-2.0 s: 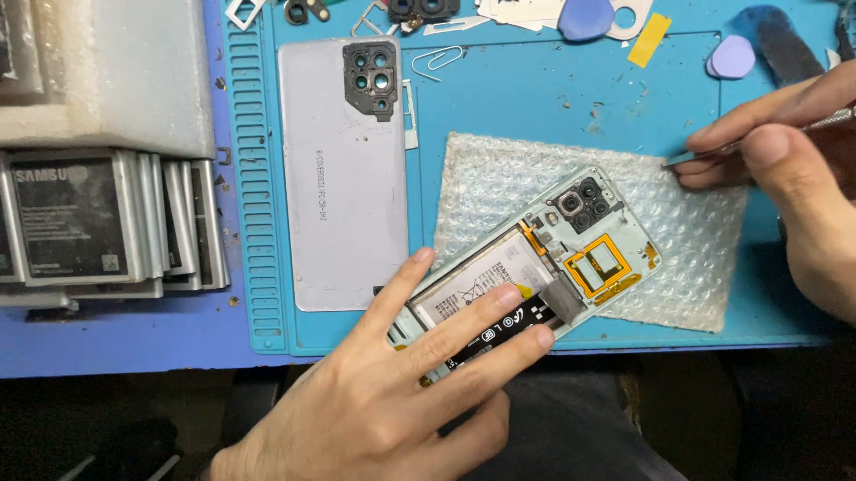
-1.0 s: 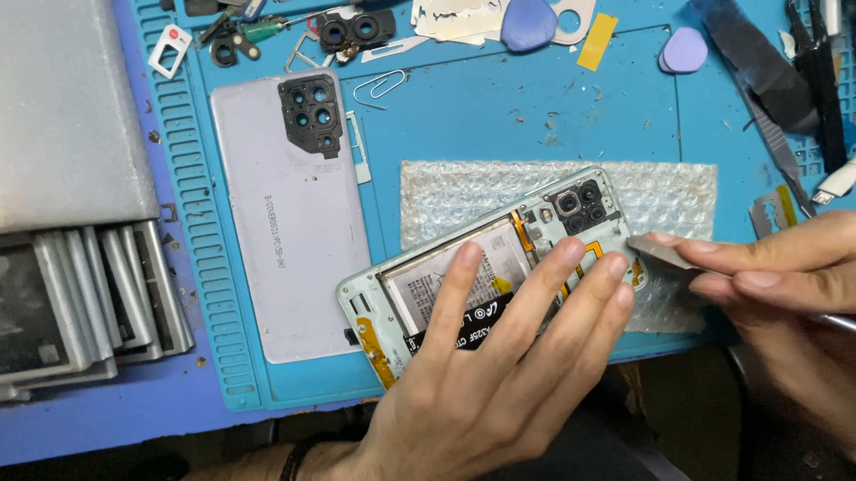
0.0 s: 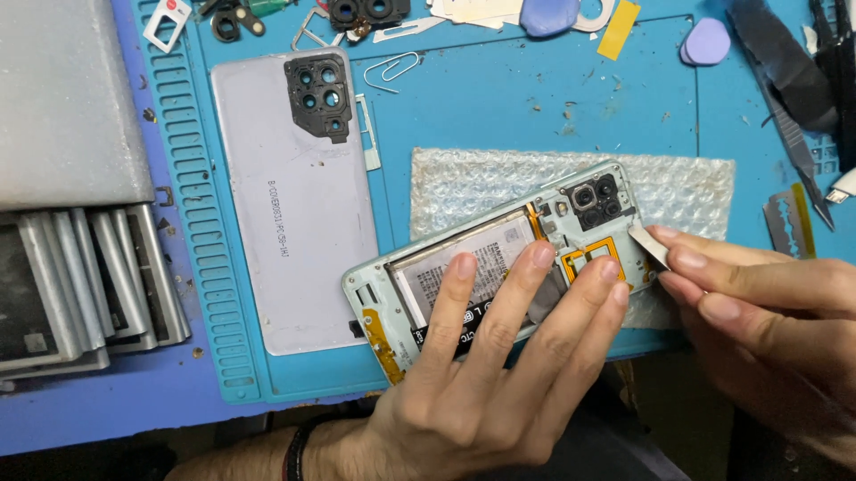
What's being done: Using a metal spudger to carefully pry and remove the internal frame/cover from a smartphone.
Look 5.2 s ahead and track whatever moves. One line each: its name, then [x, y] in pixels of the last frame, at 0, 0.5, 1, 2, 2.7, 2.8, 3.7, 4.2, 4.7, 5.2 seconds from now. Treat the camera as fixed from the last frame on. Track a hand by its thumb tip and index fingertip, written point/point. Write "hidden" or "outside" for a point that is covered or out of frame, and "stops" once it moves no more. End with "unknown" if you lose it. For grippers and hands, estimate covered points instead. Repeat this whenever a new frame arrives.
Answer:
metal spudger: [742, 307] [747, 313] [748, 317] [747, 312] [736, 304] [746, 317] [742, 296] [746, 298] [740, 293] [745, 285]
right hand: [680, 306]/[703, 298] [688, 313]/[665, 260] [695, 299]/[681, 259] [701, 313]/[681, 283] [695, 309]/[680, 268] [695, 305]/[683, 264] [700, 305]/[681, 264] [678, 329]/[647, 266] [708, 290]/[686, 259] [688, 313]/[665, 263]

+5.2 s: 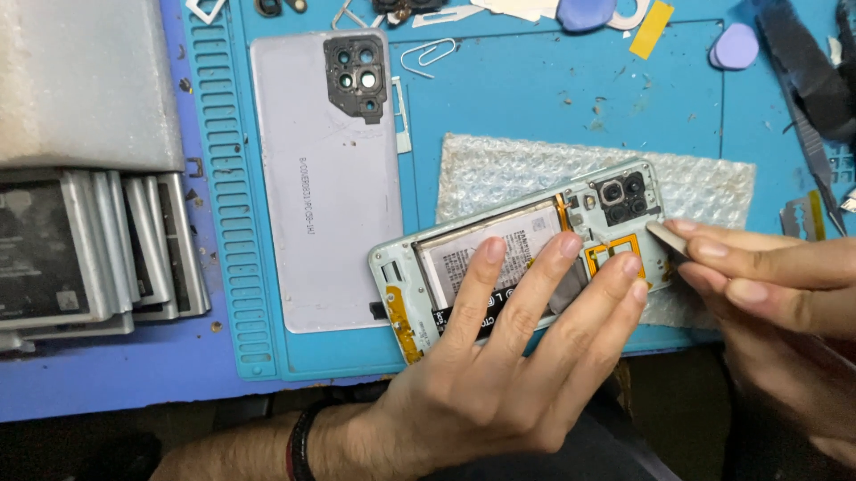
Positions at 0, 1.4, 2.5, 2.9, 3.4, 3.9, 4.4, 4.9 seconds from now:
metal spudger: [754, 293] [816, 271] [741, 298] [839, 155] [814, 217] [796, 260] [773, 300] [770, 296]
left hand: [623, 330]/[639, 285] [623, 337]/[638, 285] [625, 334]/[636, 285] [628, 321]/[638, 285] [623, 342]/[637, 289] [618, 351]/[634, 307] [634, 333]/[635, 309] [634, 329]/[624, 313]
right hand: [697, 318]/[676, 268] [734, 280]/[715, 257] [703, 247]/[719, 284] [776, 127]/[801, 156] [761, 168]/[756, 166] [784, 269]/[779, 251] [782, 309]/[723, 280] [778, 309]/[723, 279]

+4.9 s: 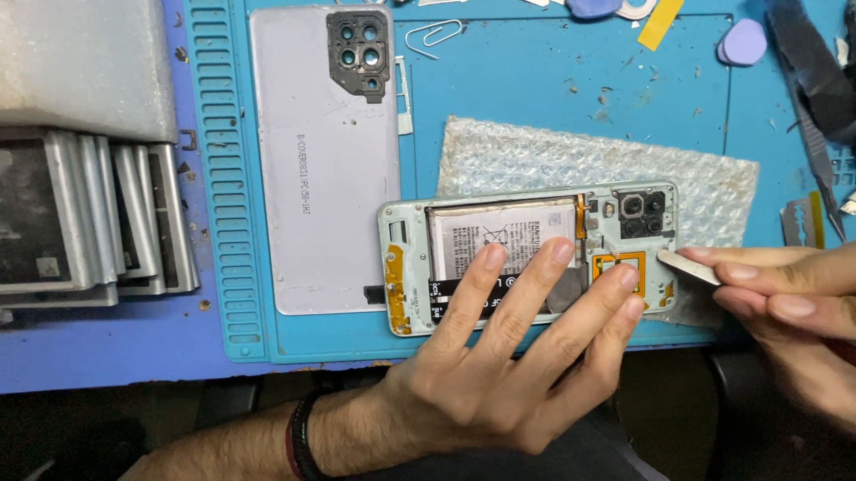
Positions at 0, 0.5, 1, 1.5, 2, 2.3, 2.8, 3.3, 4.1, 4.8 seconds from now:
right hand: [776, 312]/[723, 281] [770, 300]/[712, 275] [777, 312]/[716, 273] [750, 311]/[712, 277] [761, 312]/[705, 282] [763, 314]/[709, 282] [741, 308]/[706, 282] [759, 313]/[724, 284] [771, 301]/[711, 273] [767, 309]/[717, 281]

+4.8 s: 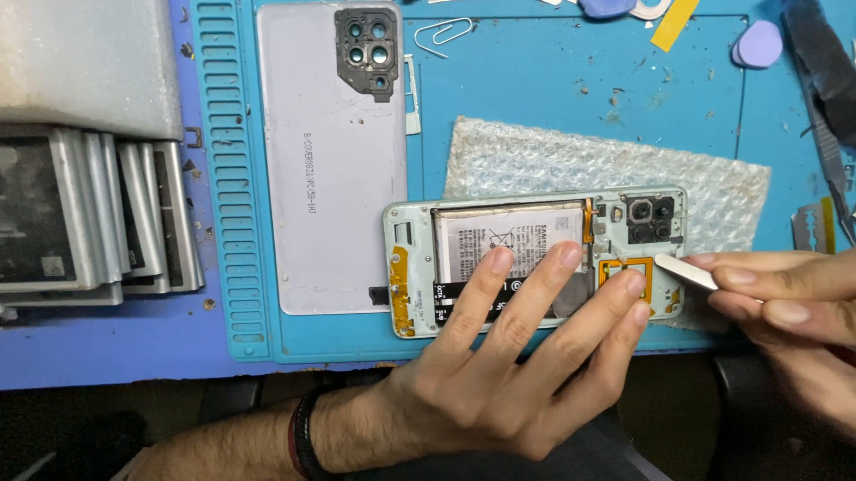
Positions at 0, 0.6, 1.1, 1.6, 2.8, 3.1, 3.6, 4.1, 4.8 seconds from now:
metal spudger: [768, 305] [756, 302] [726, 363] hidden [835, 194] [816, 140] [790, 251] [767, 272] [771, 265]
left hand: [641, 330]/[638, 310] [633, 336]/[632, 313] [626, 352]/[635, 315] [634, 352]/[638, 316] [638, 334]/[636, 317] [640, 341]/[636, 318] [628, 331]/[634, 308] [631, 347]/[633, 311] [625, 349]/[635, 306]
right hand: [771, 316]/[721, 286] [771, 314]/[716, 278] [772, 297]/[659, 246] [686, 255]/[653, 242] [805, 154]/[789, 147] [732, 158]/[781, 109] [811, 258]/[768, 229] [758, 269]/[713, 267] [754, 262]/[723, 262]

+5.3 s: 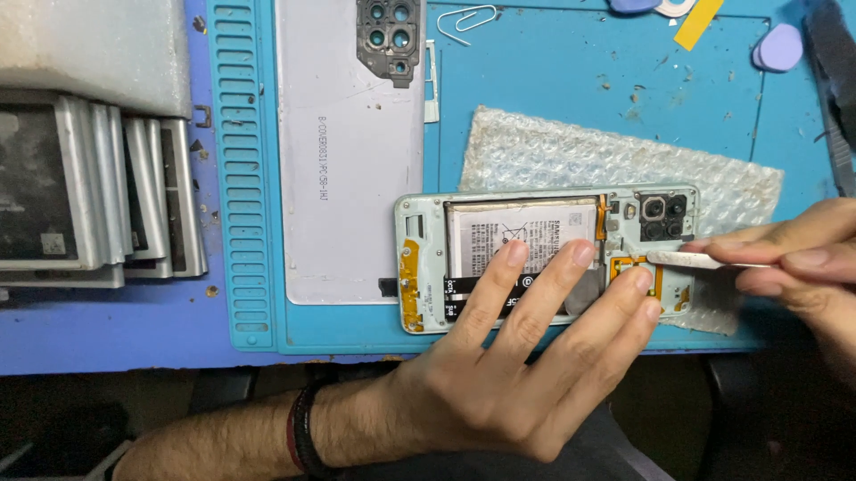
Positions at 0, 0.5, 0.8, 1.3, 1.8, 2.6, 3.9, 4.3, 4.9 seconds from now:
metal spudger: [762, 266] [773, 261] [772, 257] [758, 271] [756, 270] [753, 271] [788, 253] [773, 364] hidden
left hand: [635, 352]/[653, 301] [635, 356]/[653, 301] [640, 349]/[653, 301] [630, 351]/[648, 304] [638, 352]/[651, 303] [638, 350]/[655, 301] [636, 349]/[651, 299] [623, 370]/[640, 332] [613, 370]/[630, 323]
right hand: [774, 282]/[796, 260] [760, 261]/[735, 257] [765, 260]/[742, 261] [777, 289]/[787, 264] [761, 300]/[784, 266] [763, 297]/[779, 268] [805, 267]/[796, 250] [752, 369]/[681, 226] [672, 238]/[654, 227]

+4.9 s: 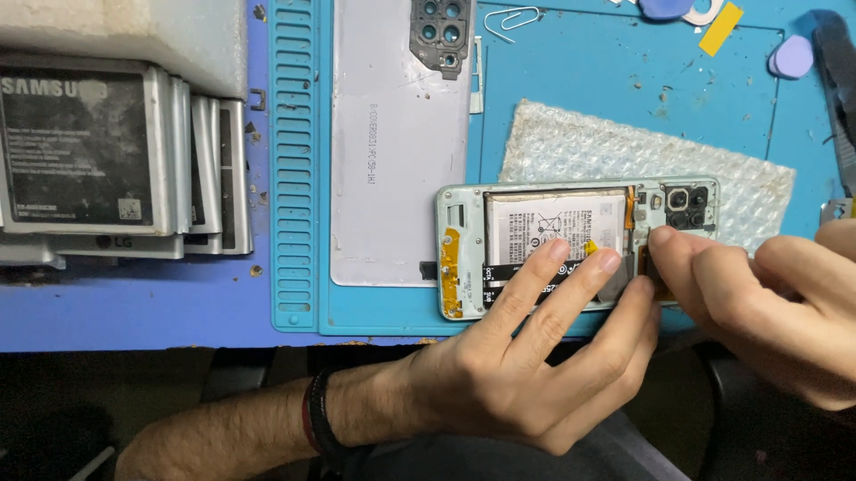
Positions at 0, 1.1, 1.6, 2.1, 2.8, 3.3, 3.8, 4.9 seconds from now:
metal spudger: hidden [741, 330] [786, 343] hidden hidden hidden [746, 275] [751, 257]
left hand: [635, 347]/[649, 306] [646, 340]/[650, 312] [647, 329]/[649, 311] [649, 338]/[653, 322] [641, 333]/[644, 309] [639, 333]/[634, 313] [630, 336]/[643, 307] [637, 346]/[643, 316]
right hand: [680, 234]/[664, 222] [702, 261]/[685, 247] [731, 300]/[727, 269] [747, 224]/[748, 207] unknown

